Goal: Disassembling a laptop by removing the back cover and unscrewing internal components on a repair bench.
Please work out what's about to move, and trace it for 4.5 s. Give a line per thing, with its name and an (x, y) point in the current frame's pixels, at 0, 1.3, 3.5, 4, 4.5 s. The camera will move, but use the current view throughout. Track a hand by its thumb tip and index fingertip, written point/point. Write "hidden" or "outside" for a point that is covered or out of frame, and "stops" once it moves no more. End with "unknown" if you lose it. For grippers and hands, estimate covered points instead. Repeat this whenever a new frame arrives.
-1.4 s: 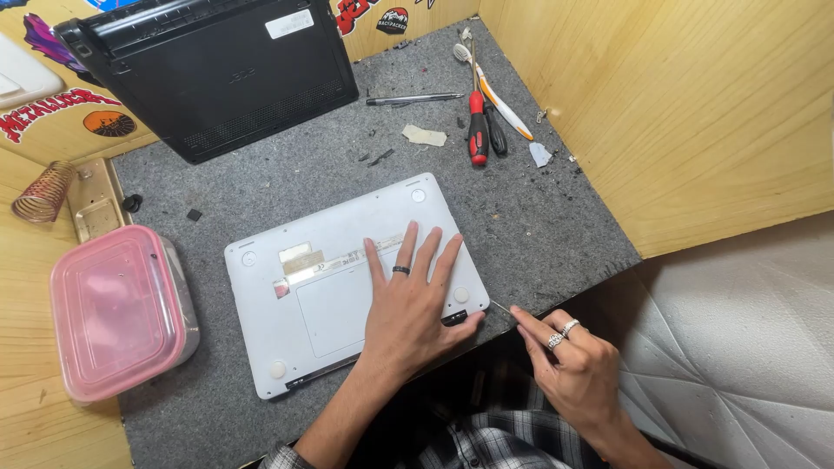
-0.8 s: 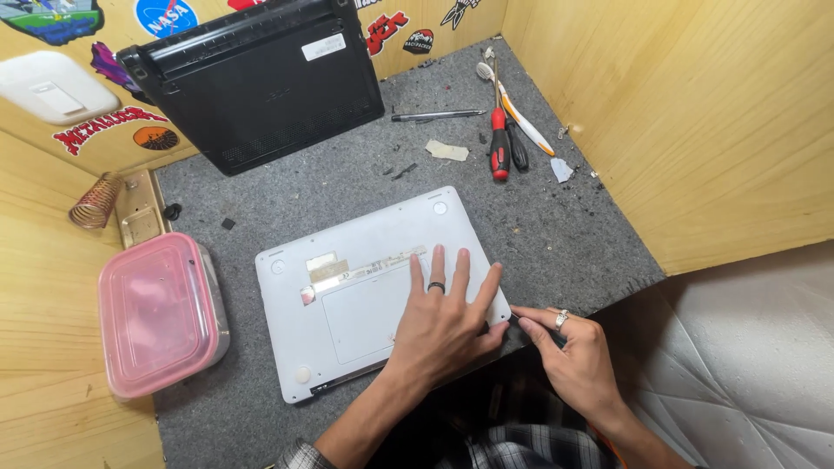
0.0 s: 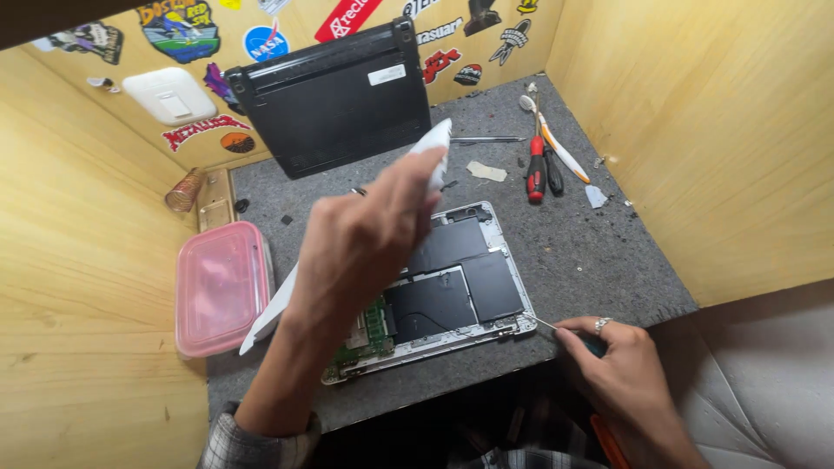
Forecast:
white laptop back cover: (391, 208) (321, 144) (329, 126) stops
small teal screwdriver with red cap: (573, 336) hidden (577, 241) stops
left hand: (434, 189)/(435, 158) (244, 197)/(238, 193) (215, 346)/(214, 343) outside outside
right hand: (562, 334)/(555, 332) (423, 154)/(418, 133) (730, 335)/(720, 333) unknown

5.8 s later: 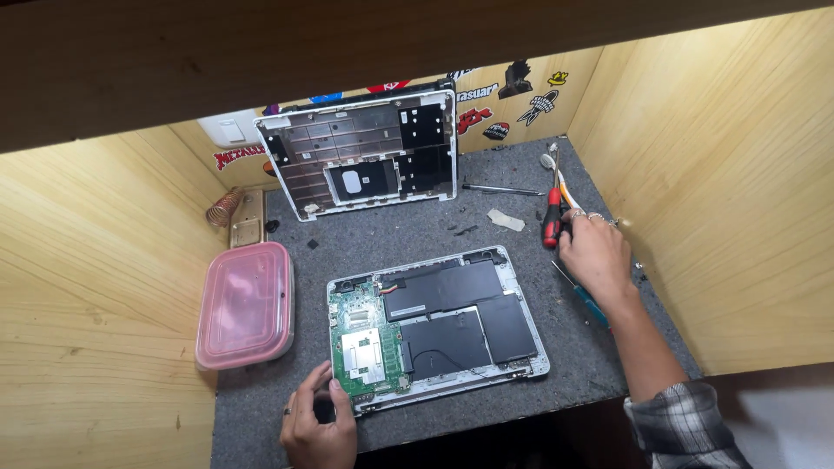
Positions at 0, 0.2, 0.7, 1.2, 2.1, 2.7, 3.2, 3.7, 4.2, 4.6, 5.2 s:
black-handled screwdriver: (569, 216) (580, 212) (590, 257) (365, 304) (329, 304) (295, 324) (304, 303) (272, 341) (286, 321) (287, 313) (290, 311)
left hand: (333, 381)/(328, 363) (335, 384)/(331, 366) (320, 375)/(315, 351) (340, 348)/(339, 331) (335, 345)/(336, 330) (333, 342)/(334, 321) (340, 340)/(337, 325) (338, 345)/(324, 318) (344, 338)/(333, 331) (340, 336)/(334, 323) (347, 334)/(330, 337)
right hand: (568, 235)/(568, 220) (586, 234)/(589, 214) (597, 265)/(595, 249) (368, 299)/(367, 298) (346, 276)/(355, 292) (284, 277)/(295, 286) (316, 314)/(264, 278) (281, 327)/(238, 286) (283, 315)/(262, 272) (276, 309)/(253, 265) (265, 320)/(250, 270)

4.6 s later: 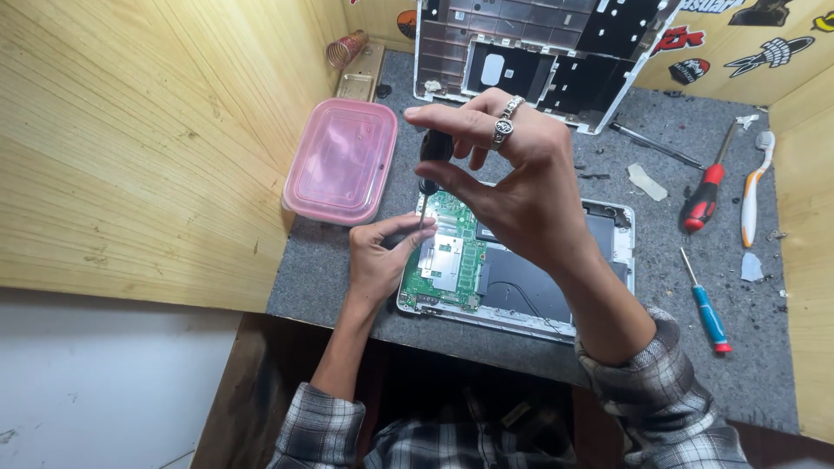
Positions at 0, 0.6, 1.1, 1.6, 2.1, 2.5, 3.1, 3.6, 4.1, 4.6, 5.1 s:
black-handled screwdriver: (429, 184) (426, 183) (431, 178) (452, 175) (499, 149) (469, 167) (446, 172) (443, 176) (442, 178) (444, 177) (499, 153)
left hand: (434, 233)/(433, 218) (442, 234)/(423, 230) (436, 231)/(425, 216) (423, 250)/(418, 215) (418, 246)/(430, 242) (423, 247)/(415, 235) (410, 249)/(416, 226) (411, 250)/(418, 227) (412, 249)/(417, 226) (411, 250)/(418, 227) (392, 228)/(385, 211)
right hand: (412, 175)/(416, 111) (392, 184)/(405, 118) (407, 188)/(408, 110) (429, 162)/(450, 112) (483, 128)/(514, 85) (444, 147)/(465, 107) (424, 158)/(443, 127) (423, 167)/(440, 128) (421, 172)/(436, 135) (425, 170)/(440, 132) (480, 136)/(514, 93)

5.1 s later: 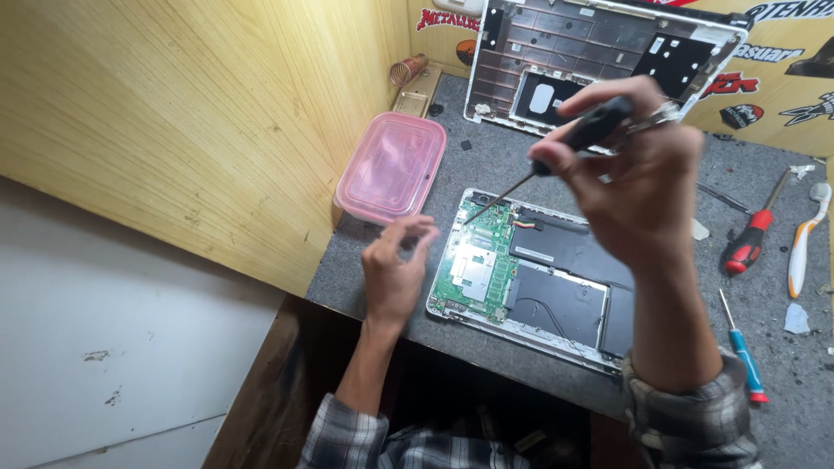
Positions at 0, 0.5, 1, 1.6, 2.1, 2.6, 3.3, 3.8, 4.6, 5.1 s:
black-handled screwdriver: (545, 164) (577, 188) (548, 190) (548, 194) (549, 192) (550, 193) (552, 195) (555, 206) (532, 229) (552, 196)
left hand: (431, 232)/(427, 215) (399, 184)/(397, 163) (529, 257)/(534, 234) (530, 261)/(537, 237) (529, 257)/(537, 237) (531, 258)/(539, 240) (528, 258)/(536, 247) (529, 262)/(532, 251) (533, 261)/(547, 250) (538, 257)/(546, 247)
right hand: (528, 148)/(564, 111) (559, 178)/(579, 152) (526, 182)/(547, 160) (526, 186)/(547, 162) (529, 185)/(550, 160) (530, 187)/(550, 161) (526, 191)/(565, 173) (546, 197)/(546, 185) (522, 213)/(525, 224) (575, 173)/(594, 192)

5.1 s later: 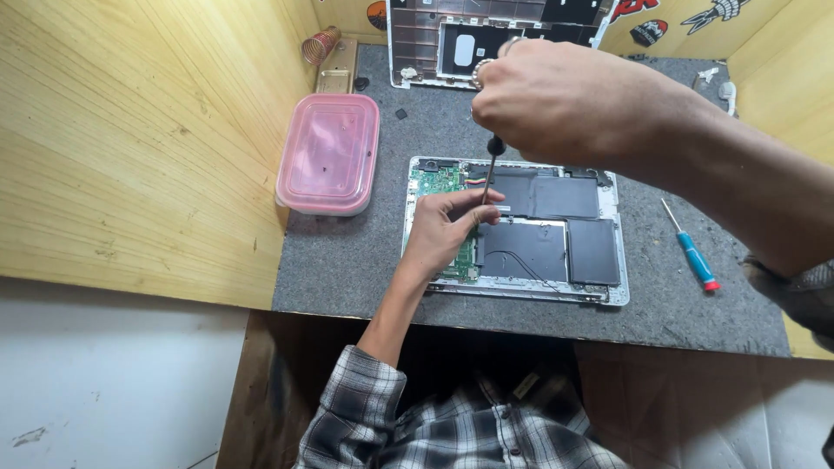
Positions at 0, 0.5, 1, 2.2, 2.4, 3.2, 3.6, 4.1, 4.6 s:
black-handled screwdriver: (495, 147) (498, 154) (508, 158) (510, 151) (500, 149) (575, 114) (583, 105) (465, 193) (433, 220)
left hand: (496, 213)/(501, 202) (501, 220)/(493, 216) (498, 216)/(490, 208) (499, 218)/(487, 209) (498, 216)/(481, 199) (475, 233)/(466, 227) (329, 174)/(323, 169) (338, 209)/(321, 185) (427, 275)/(426, 260)
right hand: (513, 120)/(534, 134) (469, 167)/(482, 127) (501, 162)/(501, 126) (492, 161)/(493, 115) (482, 154)/(494, 102) (571, 95)/(605, 43) (582, 87)/(617, 37) (456, 189)/(472, 143) (424, 218)/(432, 172)

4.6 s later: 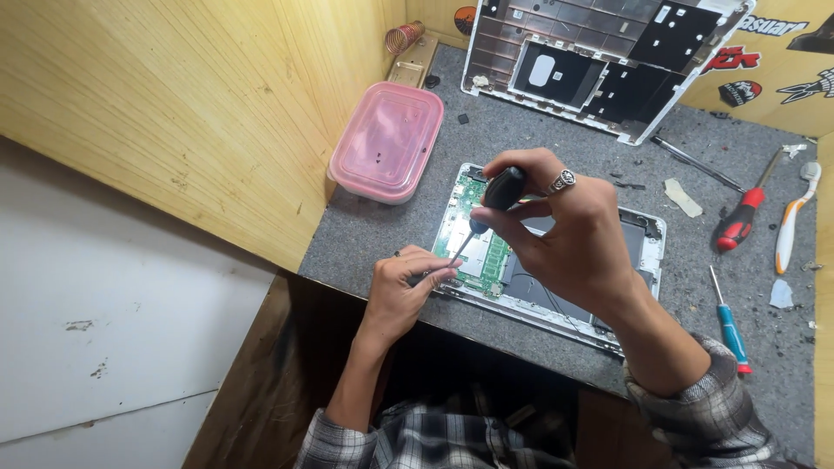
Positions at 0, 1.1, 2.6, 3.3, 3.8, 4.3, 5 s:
black-handled screwdriver: (481, 223) (439, 258) hidden hidden (440, 220) (444, 227) (460, 220)
right hand: (472, 218)/(492, 176) (478, 223)/(471, 250) (436, 227)/(464, 237) (459, 229)/(492, 241) (436, 245)/(440, 168) (441, 233)/(431, 179) (467, 206)/(439, 165)

